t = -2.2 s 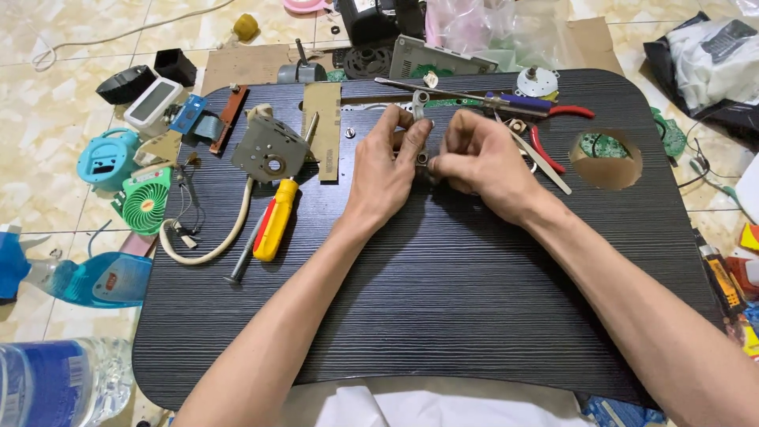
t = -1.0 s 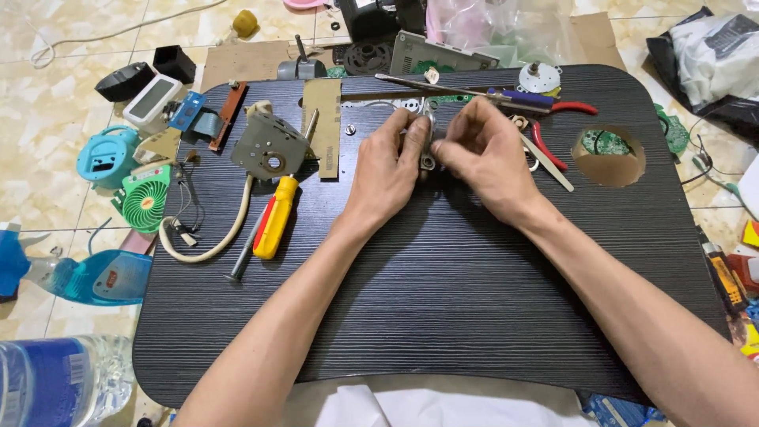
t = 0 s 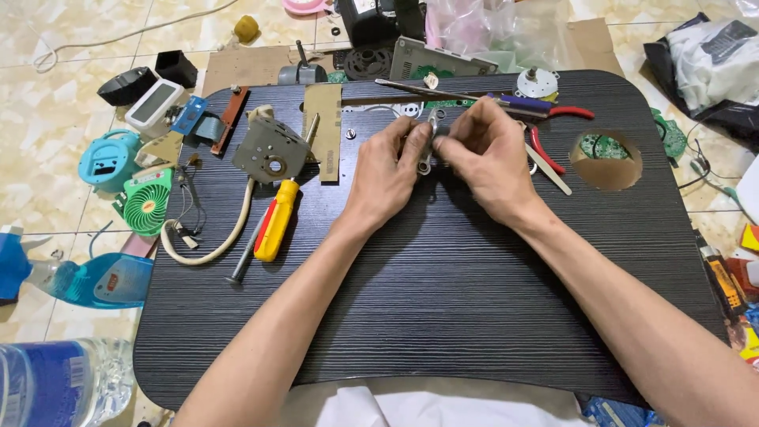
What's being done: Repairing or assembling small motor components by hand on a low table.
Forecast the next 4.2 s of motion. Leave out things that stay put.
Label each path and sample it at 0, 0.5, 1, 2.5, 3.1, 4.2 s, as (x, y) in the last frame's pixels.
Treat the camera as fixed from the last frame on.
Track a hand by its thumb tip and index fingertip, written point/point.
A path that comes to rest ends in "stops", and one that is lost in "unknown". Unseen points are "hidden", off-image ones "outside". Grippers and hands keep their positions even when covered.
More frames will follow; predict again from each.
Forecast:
small dark sandpaper scrap: (440, 135) (441, 139) (436, 142) (441, 140) (432, 148) (458, 138)
right hand: (435, 145)/(457, 138) (437, 147)/(453, 142) (433, 156)/(449, 153) (437, 149)/(452, 146) (427, 157)/(444, 155) (460, 123)/(480, 129)

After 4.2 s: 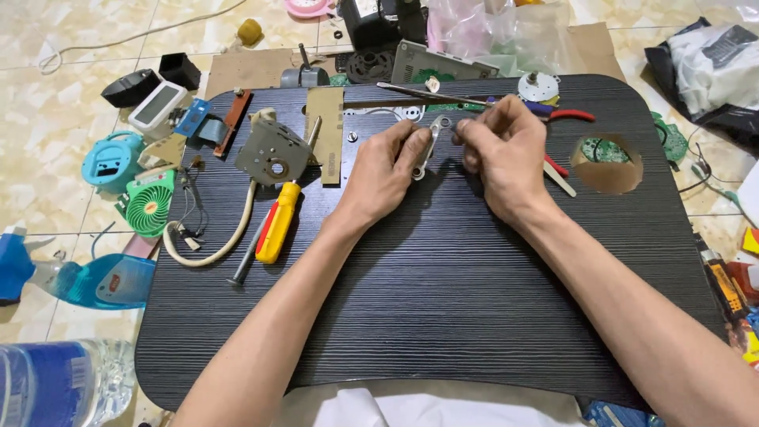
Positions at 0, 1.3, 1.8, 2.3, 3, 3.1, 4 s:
silver metal link with ring ends: (429, 147) (430, 146) (430, 145) (427, 147) (432, 140) (431, 141) (440, 130)
small dark sandpaper scrap: (458, 138) (436, 142) (432, 150) (432, 146) (451, 134) stops
left hand: (426, 134)/(429, 153) (426, 132)/(430, 154) (422, 131)/(431, 152) (422, 133)/(426, 152) (428, 129)/(433, 152) (428, 130)/(435, 150) (429, 133)/(436, 126)
right hand: (460, 123)/(479, 129) (430, 151)/(451, 150) (426, 161)/(445, 156) (433, 155)/(444, 152) (457, 125)/(473, 111) (457, 124)/(470, 103) (455, 120)/(451, 112)

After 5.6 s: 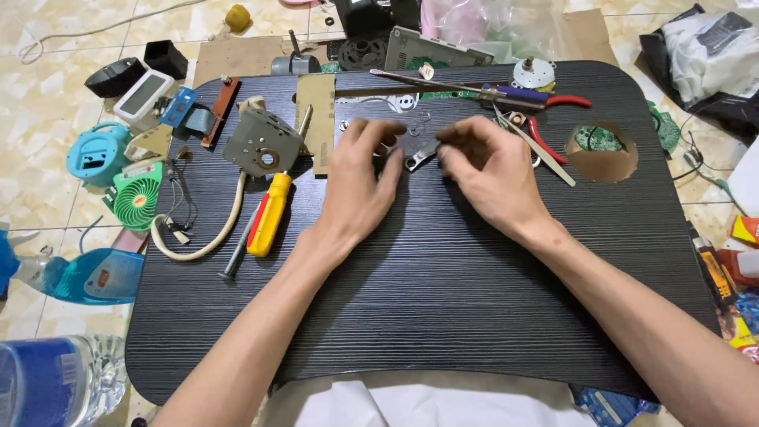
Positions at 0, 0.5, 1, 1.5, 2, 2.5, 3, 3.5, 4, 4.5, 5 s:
small off-white cloth wad: hidden (377, 185) (426, 139) (451, 127) (451, 129) (454, 131) (457, 128) (455, 130) stops
left hand: (399, 150)/(404, 132) (393, 155)/(389, 145) (419, 151)/(414, 133) (414, 144)/(411, 116) (416, 126)/(421, 117) (388, 118)/(396, 107) (399, 147)/(410, 136) (395, 148)/(422, 142) (384, 135)/(396, 92) (367, 158)/(359, 133) (401, 139)/(401, 130)
right hand: (443, 152)/(437, 138) (410, 177)/(411, 159) (442, 136)/(438, 127) (459, 129)/(451, 114) (457, 131)/(455, 116) (457, 131)/(456, 118) (461, 130)/(460, 115) (460, 132)/(458, 119) (460, 134)/(455, 121) stops

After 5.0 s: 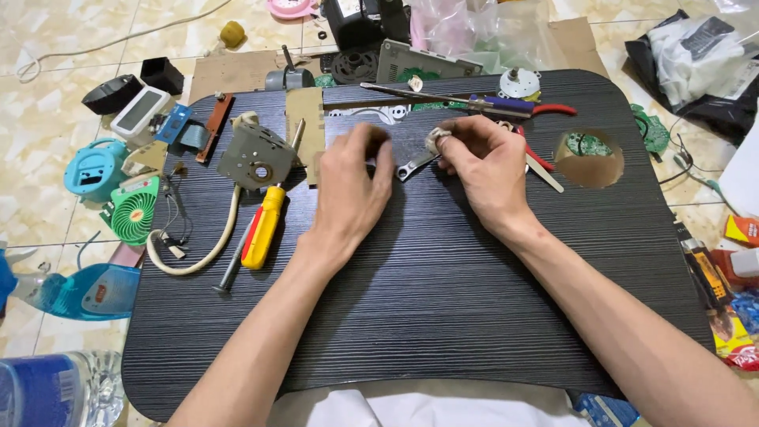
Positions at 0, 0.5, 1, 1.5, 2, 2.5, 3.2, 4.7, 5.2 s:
silver metal link with ring ends: (417, 164) (417, 164) (426, 172) (454, 167) (454, 164) (433, 138) (430, 130) (431, 137) (427, 145)
small dark sandpaper scrap: hidden hidden hidden hidden hidden (450, 173) (445, 144) (440, 158) (432, 148)
small off-white cloth wad: (436, 140) (409, 132) (416, 158) (409, 153) (402, 148) (395, 144) (412, 140) hidden hidden
left hand: (388, 146)/(388, 138) (400, 136)/(403, 132) (408, 166)/(409, 158) (398, 102)/(401, 101) (393, 104)/(389, 105) (383, 147)/(389, 141) (422, 151)/(421, 139) (415, 142)/(422, 155) (416, 144)/(423, 159)
right hand: (442, 143)/(440, 129) (433, 139)/(429, 123) (436, 172)/(435, 163) (462, 173)/(464, 163) (460, 165)/(462, 160) (433, 142)/(436, 134) (450, 132)/(443, 128) (444, 147)/(447, 135) (435, 157)/(435, 138)

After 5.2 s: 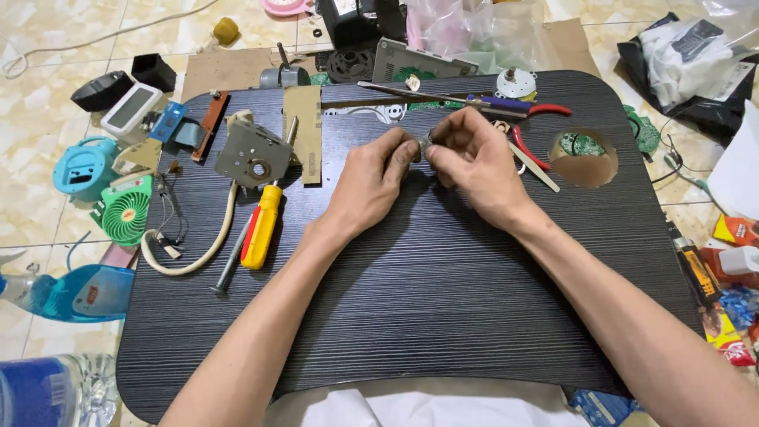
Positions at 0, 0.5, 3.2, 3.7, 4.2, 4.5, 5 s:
silver metal link with ring ends: (425, 142) (426, 135) (431, 154) (433, 154) (430, 152) (434, 152) (419, 162)
small dark sandpaper scrap: (429, 146) (434, 141) (474, 130) (474, 130) (474, 130) (474, 130) hidden
left hand: (413, 142)/(420, 156) (416, 140)/(418, 154) (433, 164)/(425, 159) (435, 165)/(426, 161) (434, 167)/(425, 164) (439, 162)/(432, 156) (426, 154)/(424, 156)

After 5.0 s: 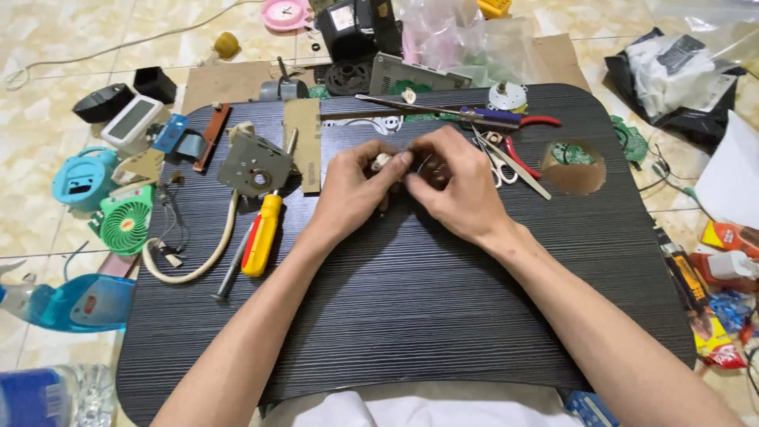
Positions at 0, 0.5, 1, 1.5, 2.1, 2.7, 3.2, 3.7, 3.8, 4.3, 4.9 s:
silver metal link with ring ends: (401, 170) (396, 151) (397, 151) (400, 151) (403, 153) (403, 153) (403, 149) (402, 149) (404, 143) (403, 147) (405, 150)
left hand: (407, 161)/(406, 164) (389, 156)/(399, 150) (379, 155)/(395, 148) (383, 154)/(402, 150) (389, 153)/(409, 149) (390, 153)/(412, 151) (386, 151)/(408, 150) (382, 151)/(403, 149) (382, 150)/(402, 149) (386, 151)/(405, 150) (387, 155)/(405, 152)
right hand: (415, 175)/(411, 148) (405, 166)/(402, 155) (405, 167)/(392, 165) (405, 167)/(399, 158) (418, 151)/(412, 147) (418, 154)/(410, 147) (412, 159)/(405, 151) (407, 163)/(404, 157) (408, 164)/(403, 158) (413, 156)/(408, 148) (413, 162)/(404, 156)

